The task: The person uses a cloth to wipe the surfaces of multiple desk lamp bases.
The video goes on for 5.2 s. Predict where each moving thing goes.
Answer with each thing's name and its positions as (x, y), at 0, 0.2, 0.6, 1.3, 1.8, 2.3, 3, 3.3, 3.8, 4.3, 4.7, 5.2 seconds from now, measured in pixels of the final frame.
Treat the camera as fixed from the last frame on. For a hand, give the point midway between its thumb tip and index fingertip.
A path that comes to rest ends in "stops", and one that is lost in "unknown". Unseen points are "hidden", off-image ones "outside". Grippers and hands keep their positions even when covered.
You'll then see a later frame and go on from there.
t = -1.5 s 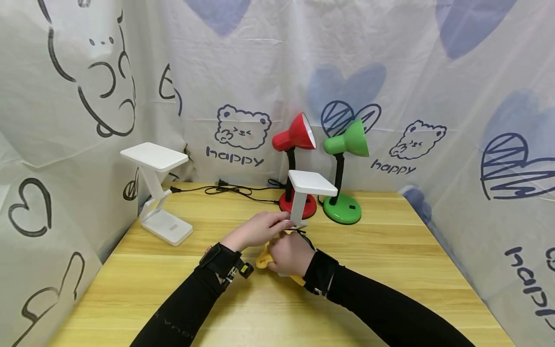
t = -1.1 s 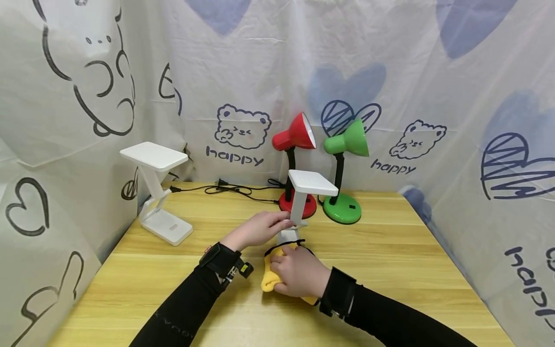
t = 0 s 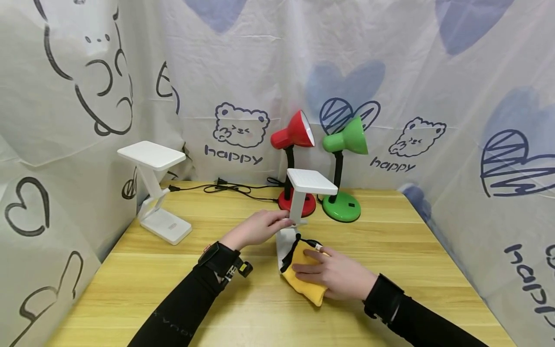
yellow cloth with black trim: (304, 272) (310, 272) (305, 273) (287, 260) (291, 270) (296, 279) (312, 279) (302, 279) (291, 279) (299, 280) (313, 279) (320, 277)
right hand: (306, 282) (310, 281) (301, 283) (274, 267) (276, 264) (282, 268) (299, 270) (286, 268) (275, 265) (284, 265) (299, 268) (305, 270)

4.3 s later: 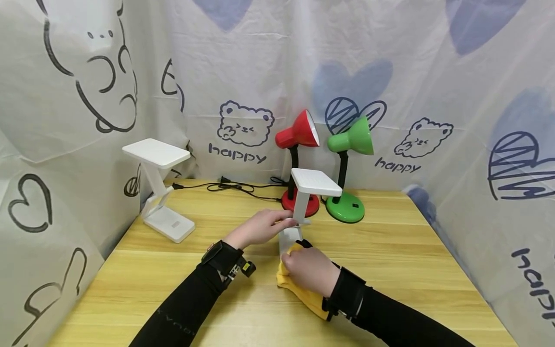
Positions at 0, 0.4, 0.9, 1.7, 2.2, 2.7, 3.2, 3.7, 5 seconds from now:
yellow cloth with black trim: (303, 280) (317, 280) (324, 278) (296, 278) (304, 280) (322, 278) (311, 280) (295, 278) (321, 264)
right hand: (287, 266) (302, 269) (308, 271) (281, 266) (288, 268) (306, 270) (295, 270) (281, 266) (315, 271)

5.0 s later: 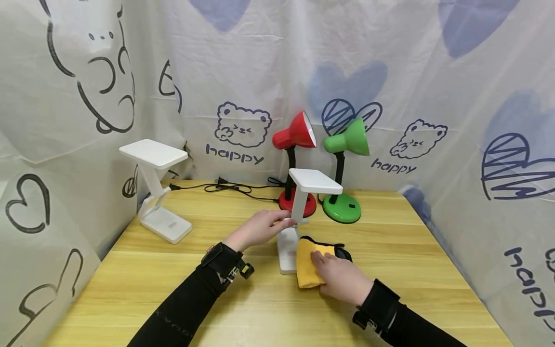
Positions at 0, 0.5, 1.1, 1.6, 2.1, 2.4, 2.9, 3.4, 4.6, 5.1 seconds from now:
white folding desk lamp: (297, 213) (298, 212) (295, 210) (266, 189) (266, 176) stops
white folding desk lamp: (155, 189) (155, 189) (155, 189) (155, 189) (155, 189) (155, 189) (155, 189) (155, 189) (167, 192) (222, 208)
yellow cloth with black trim: (317, 263) (325, 255) (361, 234) (374, 240) (385, 242) (386, 243) (387, 243) (392, 242) stops
left hand: (289, 225) (289, 225) (285, 222) (260, 200) (261, 182) (261, 179) (247, 184) (195, 203) (163, 199) (217, 214)
right hand: (312, 271) (323, 254) (370, 229) (382, 232) (393, 237) (394, 237) (396, 238) stops

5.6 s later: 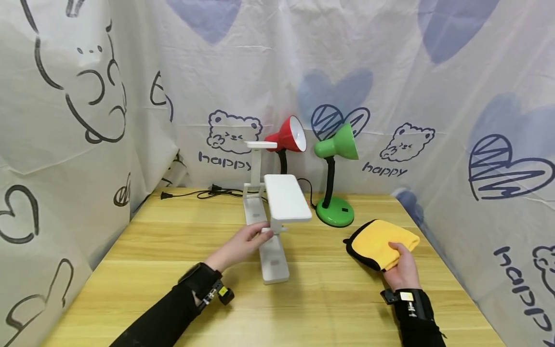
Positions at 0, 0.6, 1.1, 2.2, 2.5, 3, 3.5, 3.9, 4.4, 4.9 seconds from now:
white folding desk lamp: (276, 226) (295, 222) stops
yellow cloth with black trim: (381, 244) (356, 239) (317, 258) (289, 261) (286, 252) (286, 255) (289, 280) (289, 283) (284, 255) (284, 257)
left hand: (269, 230) (289, 229) stops
right hand: (390, 240) (359, 236) (316, 249) (283, 267) (281, 254) (281, 260) (285, 286) (284, 289) (277, 261) (277, 263)

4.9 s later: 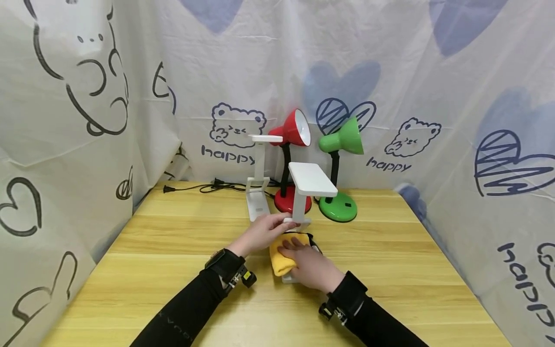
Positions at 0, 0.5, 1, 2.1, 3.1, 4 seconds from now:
yellow cloth with black trim: (289, 253) (293, 279) (290, 283) (284, 248) (292, 281) (283, 244)
right hand: (282, 258) (287, 287) (279, 291) (275, 254) (286, 291) (276, 246)

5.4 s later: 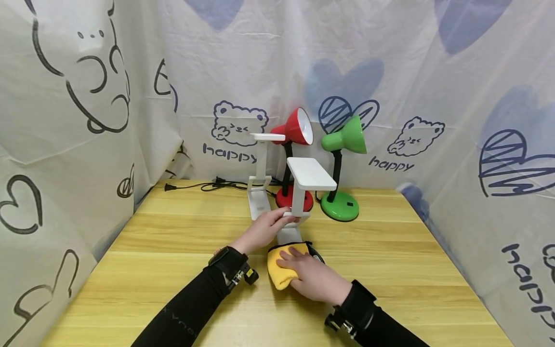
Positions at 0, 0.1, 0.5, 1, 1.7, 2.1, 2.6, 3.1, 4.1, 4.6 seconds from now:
yellow cloth with black trim: (289, 264) (288, 258) (285, 244) (286, 252) (291, 275) (287, 256) (284, 246) (289, 260) (287, 254) (285, 243)
right hand: (281, 271) (279, 265) (275, 248) (278, 257) (282, 282) (277, 262) (274, 249) (280, 267) (278, 260) (278, 244)

